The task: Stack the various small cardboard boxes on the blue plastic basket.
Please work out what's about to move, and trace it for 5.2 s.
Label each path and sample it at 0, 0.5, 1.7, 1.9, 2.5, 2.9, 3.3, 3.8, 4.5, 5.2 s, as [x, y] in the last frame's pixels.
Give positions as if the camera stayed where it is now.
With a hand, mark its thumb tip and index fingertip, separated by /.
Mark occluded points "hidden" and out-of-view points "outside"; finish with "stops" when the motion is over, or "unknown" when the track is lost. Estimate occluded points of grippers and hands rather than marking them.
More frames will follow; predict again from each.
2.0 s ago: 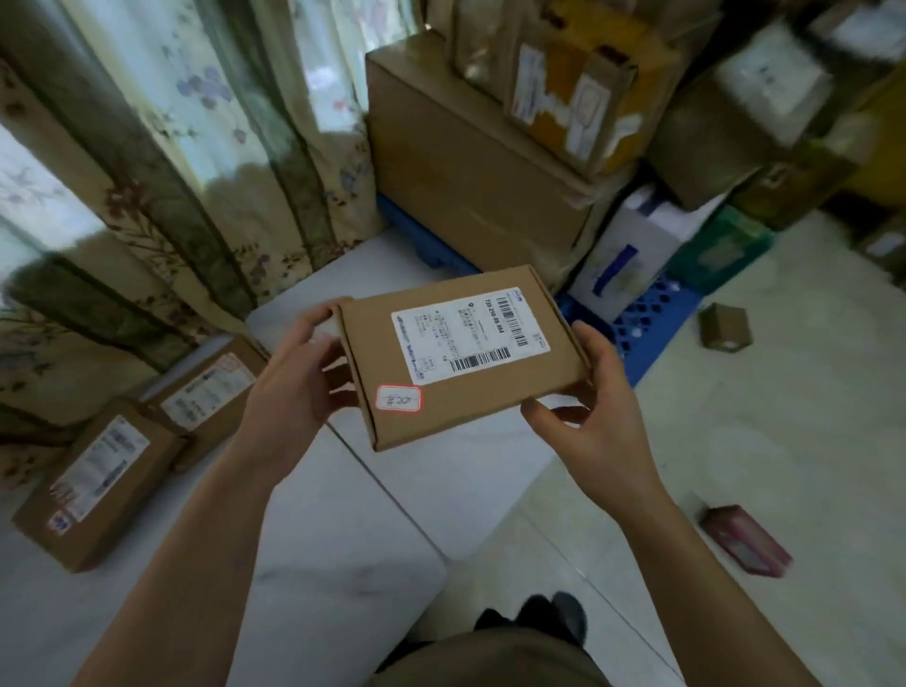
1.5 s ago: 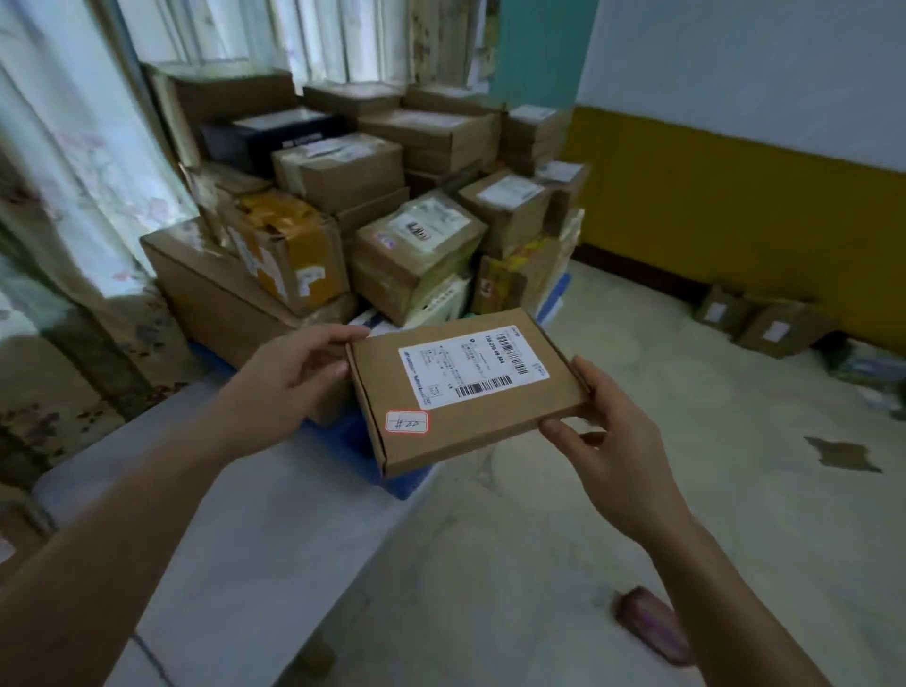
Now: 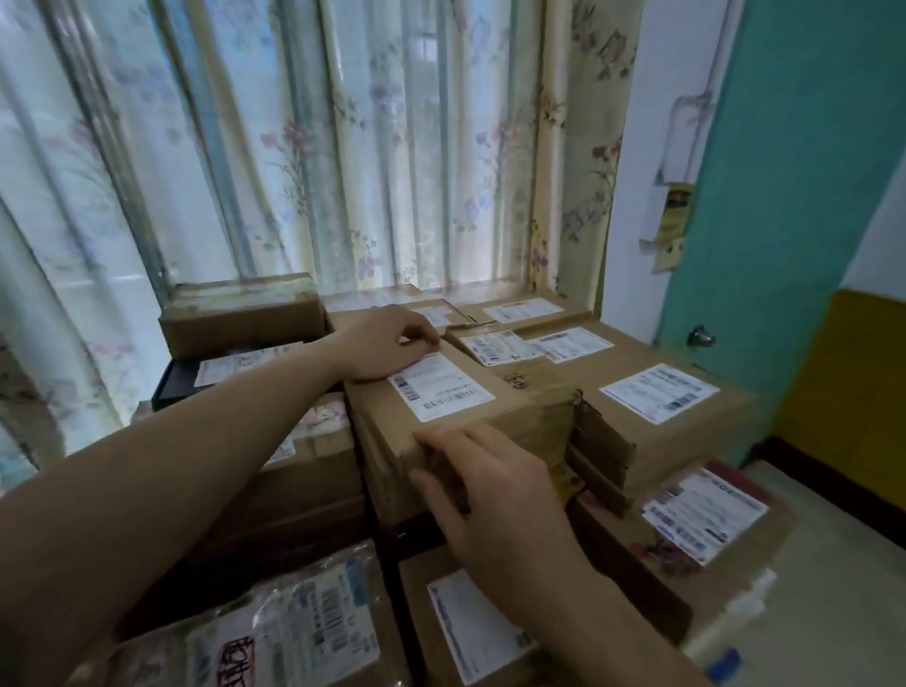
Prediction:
flat brown box with adjacent red and blue stickers: outside outside outside outside outside outside hidden hidden [695, 350] [583, 332]
left hand: [432, 345]/[439, 346] [240, 360]/[252, 344] outside outside outside outside outside outside [569, 327]/[594, 310] [518, 319]/[525, 318]
right hand: [414, 467]/[411, 426] [235, 532]/[228, 481] outside outside outside outside unknown

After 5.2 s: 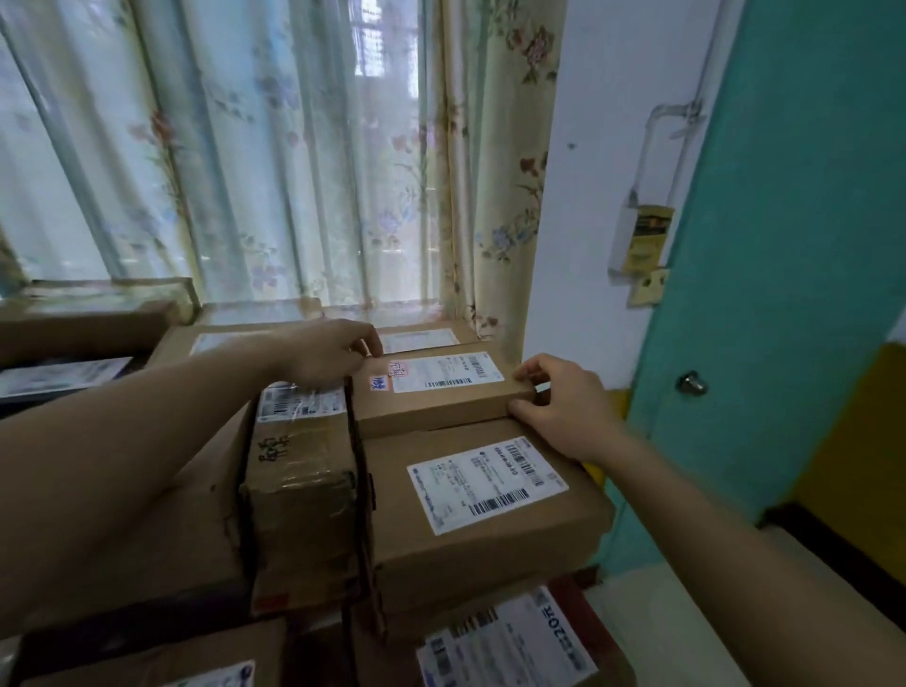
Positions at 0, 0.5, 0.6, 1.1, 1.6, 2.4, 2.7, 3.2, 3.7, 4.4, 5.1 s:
flat brown box with adjacent red and blue stickers: [436, 385] [461, 378] stops
left hand: [365, 359]/[380, 359] [238, 353]/[252, 329] [109, 362]/[141, 347] unknown
right hand: [509, 402]/[513, 377] [348, 430]/[351, 377] [198, 474]/[210, 395] unknown

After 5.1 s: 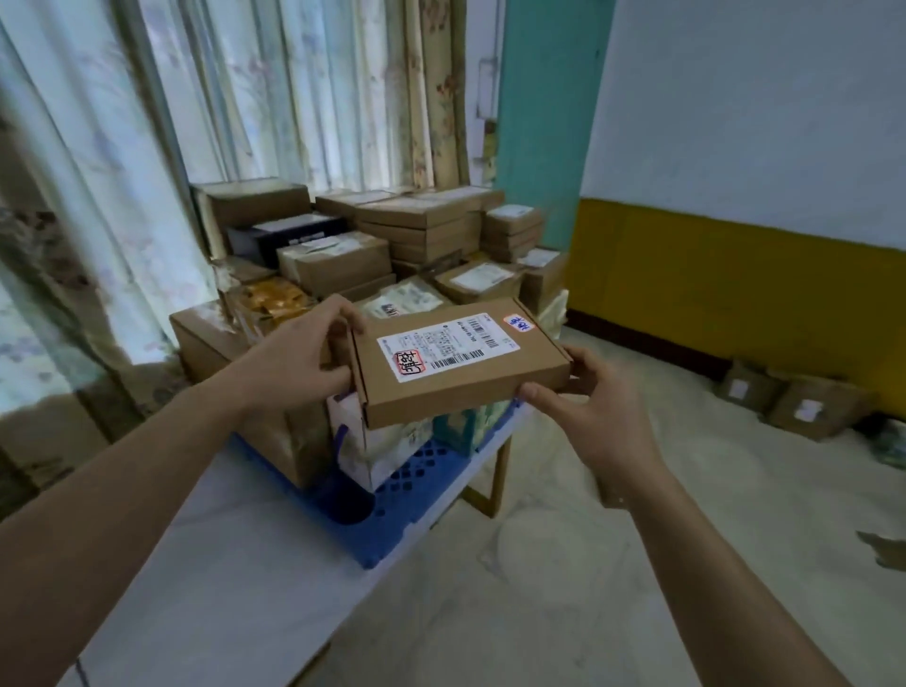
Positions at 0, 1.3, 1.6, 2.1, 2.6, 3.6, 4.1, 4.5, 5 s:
flat brown box with stickers at opposite corners: [457, 357] [517, 201] [512, 203] stops
flat brown box with two red stickers: outside outside outside outside outside outside [46, 568] [141, 448] [274, 357]
left hand: [354, 368]/[366, 331] [493, 193]/[492, 194] [489, 195]/[483, 196] [365, 180]/[334, 164] [1, 490]/outside outside outside outside/[19, 448] [146, 353]/[174, 320]
right hand: [521, 387]/[545, 341] [544, 205]/[543, 190] [541, 205]/[536, 194] [442, 211]/[425, 175] [191, 433]/[157, 394] [15, 618]/[47, 589] [88, 521]/[82, 509] [170, 435]/[187, 419] [328, 369]/[346, 327]

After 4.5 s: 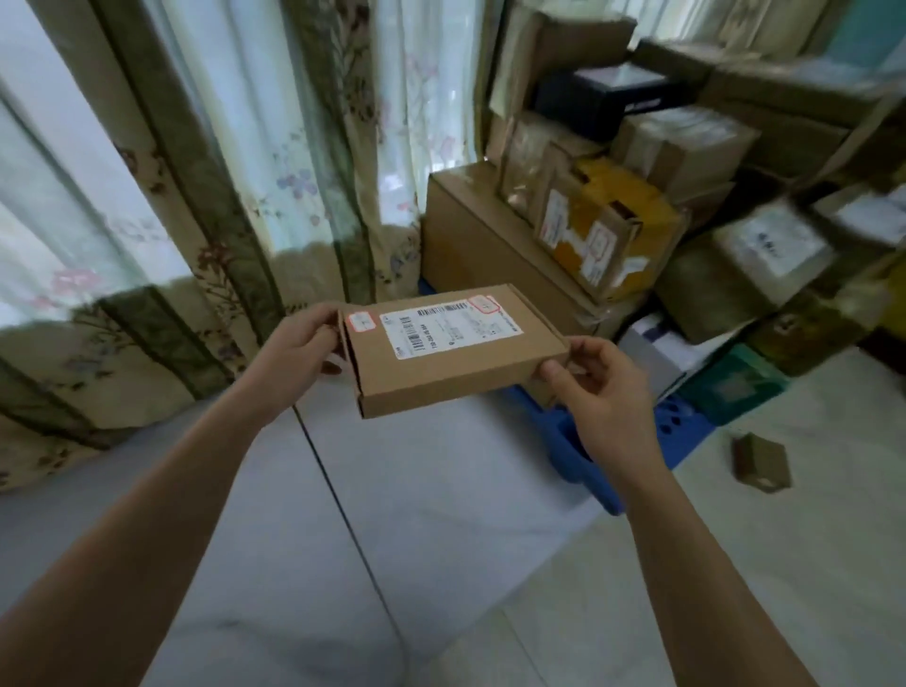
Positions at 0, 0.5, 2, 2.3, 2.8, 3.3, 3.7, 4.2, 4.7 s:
flat brown box with two red stickers: [453, 344] [682, 291] [649, 58] [658, 61] stops
thick taped brown box: [762, 462] [762, 462] [762, 462] [762, 462] [762, 462] [762, 462] [762, 462] [762, 462] [798, 452]
left hand: [330, 332]/[367, 320] [571, 256]/[623, 218] [632, 39]/[615, 24] [742, 27]/outside outside outside outside [823, 418]/[816, 401] [814, 428]/[804, 430]
right hand: [545, 360]/[557, 342] [837, 350]/[886, 292] [716, 58]/[708, 43] [816, 47]/[803, 23] outside outside outside [852, 450]/[855, 445] [828, 451]/[824, 456]

